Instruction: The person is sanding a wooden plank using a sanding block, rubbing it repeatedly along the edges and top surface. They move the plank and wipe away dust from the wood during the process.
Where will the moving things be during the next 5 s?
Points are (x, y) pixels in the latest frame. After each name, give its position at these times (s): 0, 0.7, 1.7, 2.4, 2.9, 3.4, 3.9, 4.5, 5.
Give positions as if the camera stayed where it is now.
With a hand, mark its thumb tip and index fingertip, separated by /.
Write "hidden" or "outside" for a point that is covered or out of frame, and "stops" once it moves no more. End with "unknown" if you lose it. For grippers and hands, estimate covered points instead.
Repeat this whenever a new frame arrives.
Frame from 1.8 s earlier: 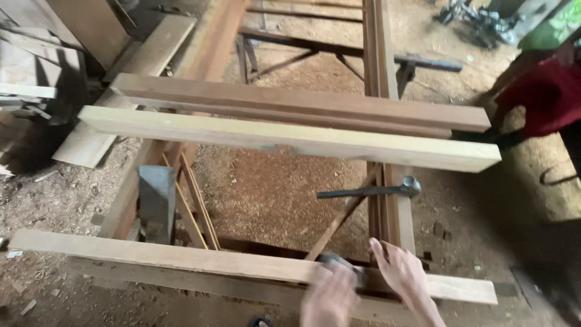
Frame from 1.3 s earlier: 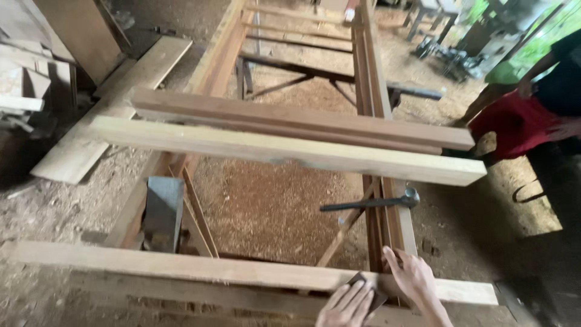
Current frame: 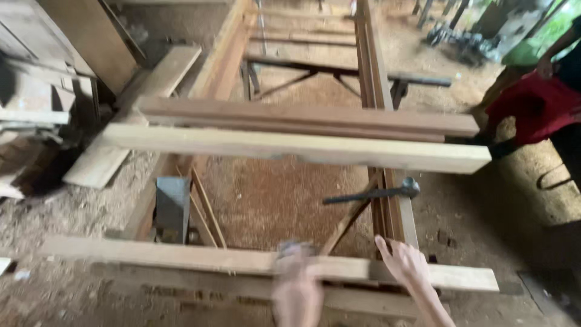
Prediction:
dark sanding block: (295, 253) (344, 258) (340, 256) (244, 233) (220, 238) (205, 250) (193, 244) (268, 244) (256, 243)
long pale wooden plank: (272, 263) (287, 259) (302, 255) (303, 253) (285, 251) (280, 252) stops
left hand: (317, 270)/(316, 264) (344, 265)/(346, 251) (341, 269)/(339, 254) (262, 239)/(257, 231) (237, 247)/(229, 232) (228, 256)/(213, 241) (219, 252)/(202, 235) (268, 256)/(263, 239) (268, 257)/(255, 239)
right hand: (381, 239)/(391, 248) (380, 234)/(389, 238) (385, 230)/(382, 243) (383, 225)/(383, 239) (393, 227)/(392, 235) (398, 226)/(395, 238) (394, 224)/(392, 236) (393, 224)/(391, 236) (389, 225)/(386, 235)

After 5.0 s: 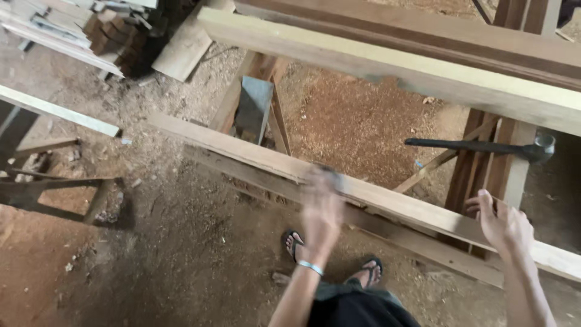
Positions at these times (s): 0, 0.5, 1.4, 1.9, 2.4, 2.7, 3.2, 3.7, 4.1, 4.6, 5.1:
dark sanding block: (326, 179) (306, 174) (255, 150) (298, 160) (344, 177) (312, 173) (287, 167) (279, 165) (303, 171) (282, 162) (306, 176)
long pale wooden plank: (340, 185) (334, 184) (337, 180) (336, 183) (327, 181) (332, 183) (325, 184) (348, 186) (355, 182) (358, 186) (353, 188)
left hand: (336, 196)/(326, 175) (318, 188)/(309, 170) (275, 165)/(278, 158) (314, 178)/(311, 163) (351, 196)/(346, 171) (314, 187)/(317, 170) (303, 186)/(298, 166) (291, 181)/(288, 162) (308, 187)/(303, 168) (303, 182)/(304, 165) (306, 182)/(301, 166)
right hand: (484, 191)/(470, 199) (475, 187)/(465, 195) (486, 192)/(474, 202) (483, 197)/(473, 201) (369, 175)/(374, 175) (379, 174)/(384, 185) (382, 175)/(387, 189) (377, 174)/(384, 185) (374, 172)/(382, 188) (375, 175)/(381, 188) (372, 177)/(377, 185)

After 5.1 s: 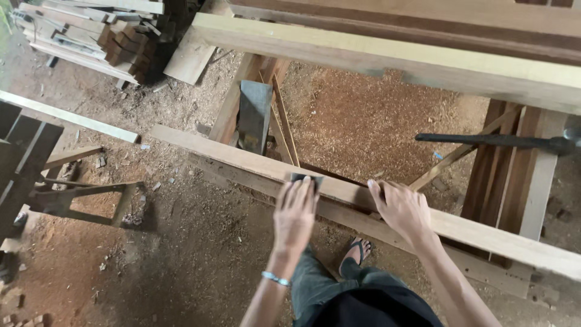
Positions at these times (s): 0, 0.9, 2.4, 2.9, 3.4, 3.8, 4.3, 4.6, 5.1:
dark sanding block: (304, 183) (304, 186) (301, 178) (332, 191) (349, 194) (346, 193) (342, 179) (256, 150) (241, 150)
left hand: (305, 189)/(299, 174) (313, 192)/(307, 176) (306, 194)/(307, 174) (327, 204)/(325, 185) (335, 204)/(341, 189) (350, 208)/(349, 187) (337, 187)/(339, 173) (274, 158)/(269, 147) (263, 164)/(258, 157)

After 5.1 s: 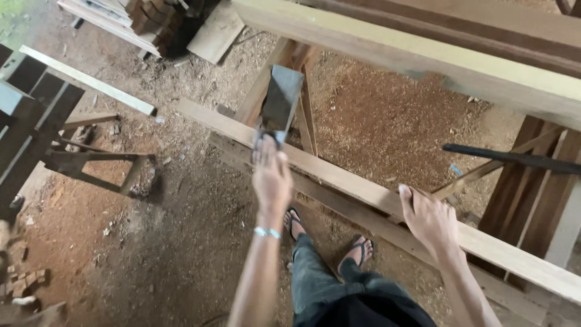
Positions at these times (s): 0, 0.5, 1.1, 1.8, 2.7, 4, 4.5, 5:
dark sanding block: (269, 142) (263, 142) (315, 184) (250, 154) (304, 182) (222, 118) (248, 135) (268, 147)
long pale wooden plank: (379, 196) (374, 196) (360, 194) (363, 197) (363, 189) (381, 189) (385, 195) (382, 197)
left hand: (290, 159)/(284, 150) (283, 160)/(278, 142) (315, 195)/(313, 177) (268, 170)/(258, 152) (304, 194)/(306, 175) (229, 130)/(234, 122) (249, 152)/(249, 136) (263, 160)/(265, 144)
right hand: (404, 191)/(408, 200) (407, 192)/(414, 208) (411, 194)/(422, 211) (417, 199)/(433, 212) (422, 177)/(440, 206) (459, 191)/(475, 222) (485, 185)/(497, 216) (481, 183)/(497, 222)

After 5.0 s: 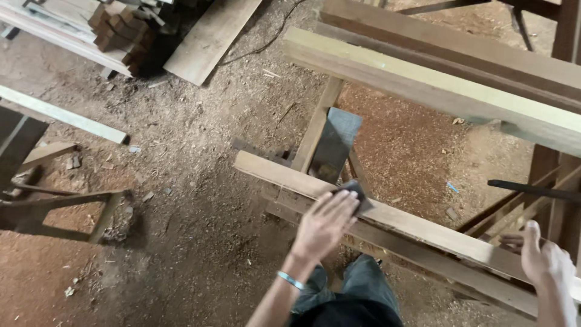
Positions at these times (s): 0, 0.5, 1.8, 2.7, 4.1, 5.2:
dark sanding block: (351, 199) (334, 194) (254, 148) (269, 168) (267, 154) (376, 231)
long pale wooden plank: (420, 230) (413, 231) (429, 225) (425, 229) (425, 226) (405, 237)
left hand: (346, 213)/(347, 196) (326, 206)/(326, 190) (275, 163)/(268, 148) (287, 181)/(282, 163) (270, 168)/(273, 164) (360, 219)/(365, 232)
right hand: (531, 224)/(539, 256) (527, 226)/(534, 252) (544, 218)/(516, 229) (548, 219)/(514, 234) (541, 220)/(508, 235) (386, 240)/(386, 217)

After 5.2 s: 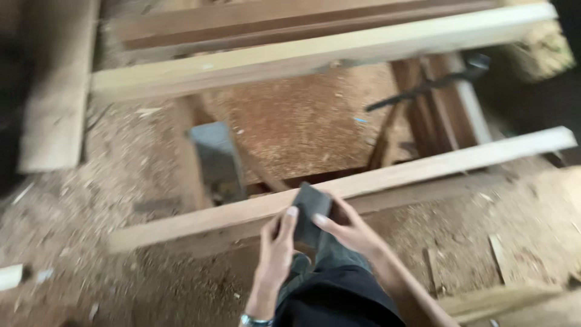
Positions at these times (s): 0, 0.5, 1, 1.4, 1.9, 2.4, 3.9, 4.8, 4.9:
dark sanding block: (310, 213) (352, 193) (392, 184) (476, 180) (531, 172) (524, 168) (461, 164) (469, 160) (461, 162)
long pale wooden plank: (350, 188) (350, 188) (350, 188) (339, 196) (325, 179) (334, 177) (339, 190) (357, 189) (350, 190)
left hand: (290, 212)/(303, 218) (346, 195)/(333, 176) (381, 199)/(370, 190) (365, 205)/(378, 183) (362, 170)/(350, 154) (380, 176)/(362, 143) (382, 198)/(366, 153) stops
right hand: (319, 217)/(312, 194) (370, 187)/(360, 185) (400, 177)/(381, 174) (484, 171)/(465, 169) (542, 155)/(534, 155) (506, 168)/(542, 149) (449, 179)/(452, 161) (459, 164)/(474, 152) (456, 166)/(477, 151)

